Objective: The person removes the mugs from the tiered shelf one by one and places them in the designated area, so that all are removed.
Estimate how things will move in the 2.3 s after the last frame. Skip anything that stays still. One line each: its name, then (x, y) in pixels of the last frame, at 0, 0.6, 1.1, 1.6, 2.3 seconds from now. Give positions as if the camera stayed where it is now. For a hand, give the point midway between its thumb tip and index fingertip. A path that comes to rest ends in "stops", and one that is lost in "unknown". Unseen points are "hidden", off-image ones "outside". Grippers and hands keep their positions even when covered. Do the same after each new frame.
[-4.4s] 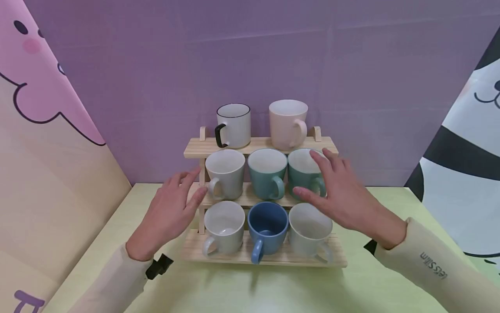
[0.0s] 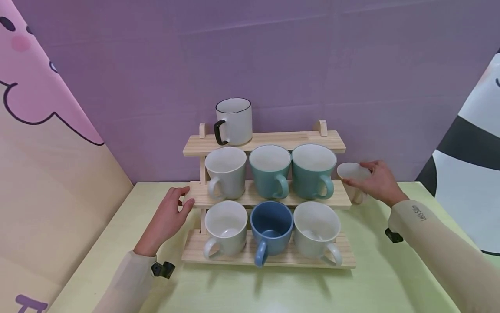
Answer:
left hand: (203, 194) (204, 193) (203, 193) (200, 179) (237, 110)
right hand: (358, 173) (359, 170) (347, 189) stops

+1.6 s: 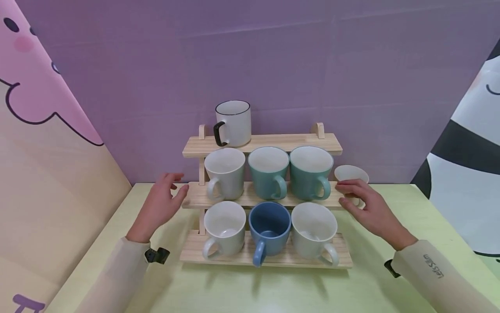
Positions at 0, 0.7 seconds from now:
left hand: (199, 180) (237, 112)

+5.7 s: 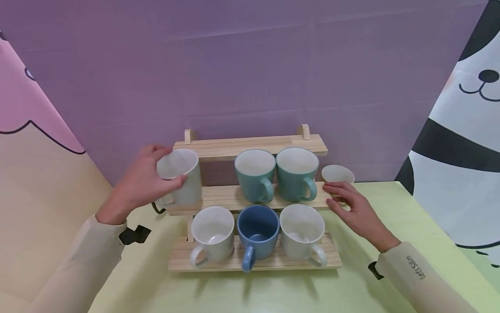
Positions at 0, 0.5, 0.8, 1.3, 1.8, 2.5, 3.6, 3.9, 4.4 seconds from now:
light grey mug: (180, 176) (137, 207) (143, 223) (158, 224) (160, 217) (161, 210) (156, 204) stops
left hand: (191, 164) (151, 194) (156, 212) (171, 214) (170, 208) (170, 203) (252, 162) (270, 162) (267, 167)

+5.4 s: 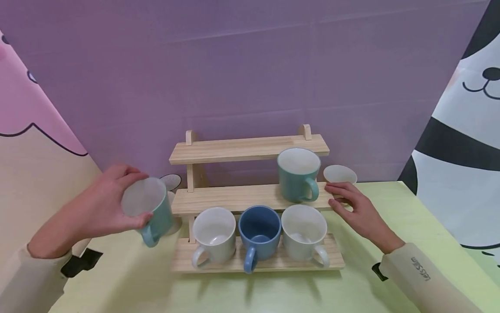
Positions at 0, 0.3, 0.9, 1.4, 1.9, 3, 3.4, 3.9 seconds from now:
teal mug with white inside: (148, 207) (138, 239) (149, 262) (148, 252) (151, 245) stops
left hand: (164, 195) (152, 227) (165, 251) (160, 241) (151, 233) (198, 201) (197, 206) (197, 207)
right hand: (333, 193) (333, 194) (333, 194) (333, 193) (333, 193) (333, 194) (334, 176) (304, 162)

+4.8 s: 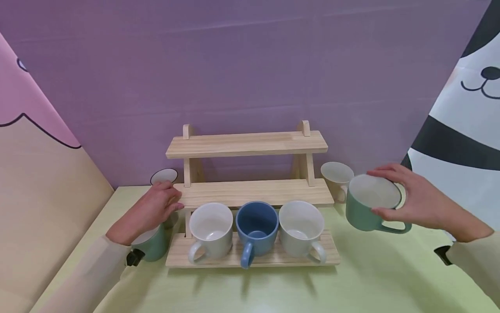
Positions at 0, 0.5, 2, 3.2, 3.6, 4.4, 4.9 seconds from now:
teal mug with white inside: (370, 203) (349, 212) (343, 204) stops
large off-white mug: (301, 228) (301, 228) (301, 228) (306, 228) (352, 236) (364, 242) (364, 238)
right hand: (373, 192) (352, 205) (349, 192) (309, 217) (351, 227) (366, 234) (367, 228)

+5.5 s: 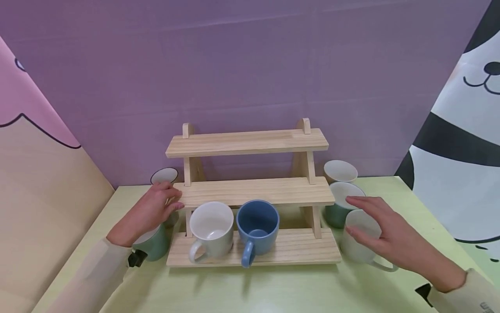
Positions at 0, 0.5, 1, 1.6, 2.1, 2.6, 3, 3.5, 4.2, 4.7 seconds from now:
blue mug: (258, 227) (258, 227) (258, 227) (256, 227) (280, 235) (347, 255) (375, 291) (379, 296) (381, 283) (381, 283)
right hand: (351, 214) (328, 215) (294, 209) (258, 219) (280, 226) (340, 246) (366, 281) (373, 290) (391, 276) (401, 273)

